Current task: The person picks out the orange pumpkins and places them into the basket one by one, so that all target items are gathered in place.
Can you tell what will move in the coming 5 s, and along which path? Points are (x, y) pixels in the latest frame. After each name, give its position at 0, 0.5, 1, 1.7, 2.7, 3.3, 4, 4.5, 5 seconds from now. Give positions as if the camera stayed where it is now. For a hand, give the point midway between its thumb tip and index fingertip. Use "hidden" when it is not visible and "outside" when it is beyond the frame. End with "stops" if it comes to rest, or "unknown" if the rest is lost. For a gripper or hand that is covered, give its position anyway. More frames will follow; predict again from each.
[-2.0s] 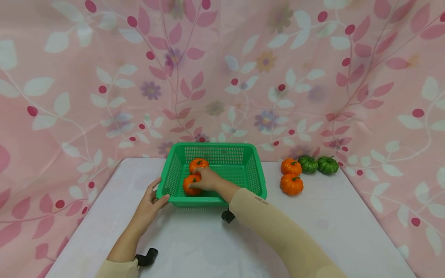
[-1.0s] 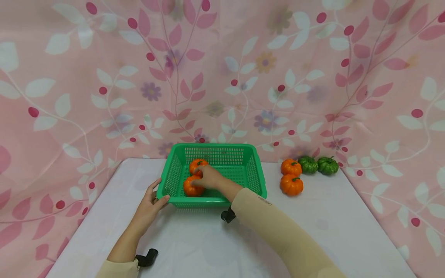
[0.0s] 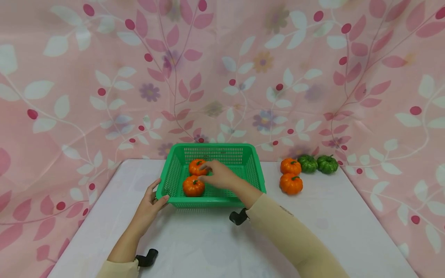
right hand: (197, 176) (204, 174) (218, 169) (240, 168) (272, 164) (289, 166) (293, 172) (292, 175) (290, 178)

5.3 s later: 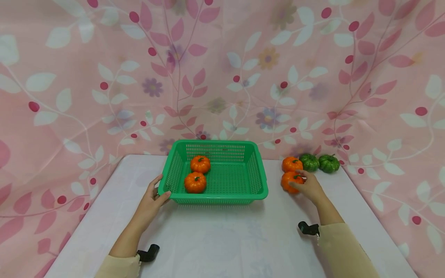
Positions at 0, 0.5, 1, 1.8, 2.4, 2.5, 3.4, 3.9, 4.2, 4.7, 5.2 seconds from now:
small orange pumpkin: (293, 182) (292, 182) (293, 180) (295, 171) (290, 164) (289, 163) (274, 153) (261, 149) (251, 148) (241, 150) (234, 152)
right hand: (292, 177) (292, 179) (292, 176) (294, 166) (291, 161) (290, 160) (274, 148) (259, 144) (249, 144) (238, 146) (229, 148)

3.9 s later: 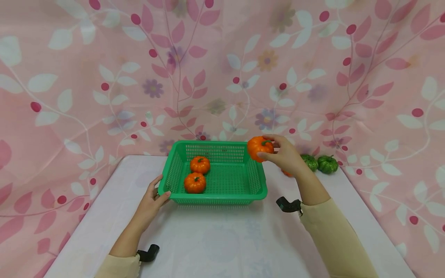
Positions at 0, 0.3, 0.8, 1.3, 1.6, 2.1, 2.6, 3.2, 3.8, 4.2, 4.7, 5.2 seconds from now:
small orange pumpkin: (260, 149) (251, 148) (241, 150) (233, 153) (231, 155) (229, 160) (228, 165) stops
right hand: (258, 144) (248, 145) (237, 146) (229, 149) (227, 151) (225, 156) (224, 160) (224, 162) (225, 163) (224, 162) (224, 162) (226, 159)

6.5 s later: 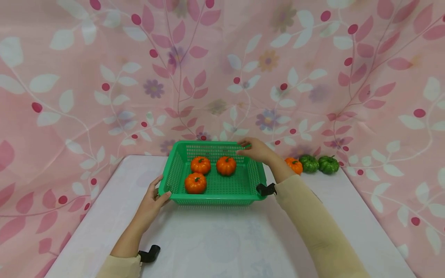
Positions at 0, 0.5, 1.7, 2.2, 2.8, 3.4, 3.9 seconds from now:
right hand: (235, 148) (243, 148) (284, 148) (299, 150) (305, 157) (299, 160) (295, 162)

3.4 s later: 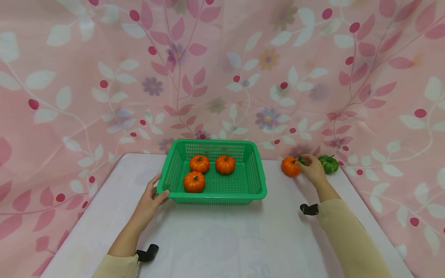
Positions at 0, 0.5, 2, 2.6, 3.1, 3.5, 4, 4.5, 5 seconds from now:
small orange pumpkin: (291, 167) (291, 166) (288, 172) (290, 173) (293, 173) (296, 173) (299, 174) (301, 173) (298, 168)
right hand: (299, 159) (295, 161) (288, 168) (290, 169) (293, 170) (295, 171) (299, 171) (302, 169) (299, 164)

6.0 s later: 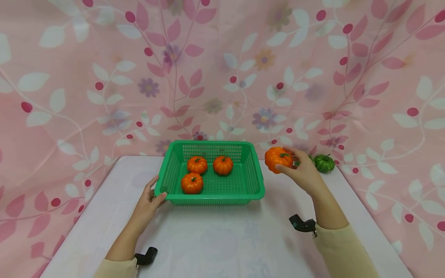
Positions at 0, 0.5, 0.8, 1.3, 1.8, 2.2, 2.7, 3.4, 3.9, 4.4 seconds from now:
small orange pumpkin: (279, 160) (267, 158) (260, 160) (247, 163) (237, 167) (233, 169) (228, 173) (225, 180) stops
right hand: (279, 156) (267, 155) (258, 157) (245, 159) (235, 164) (230, 166) (226, 172) (223, 176) stops

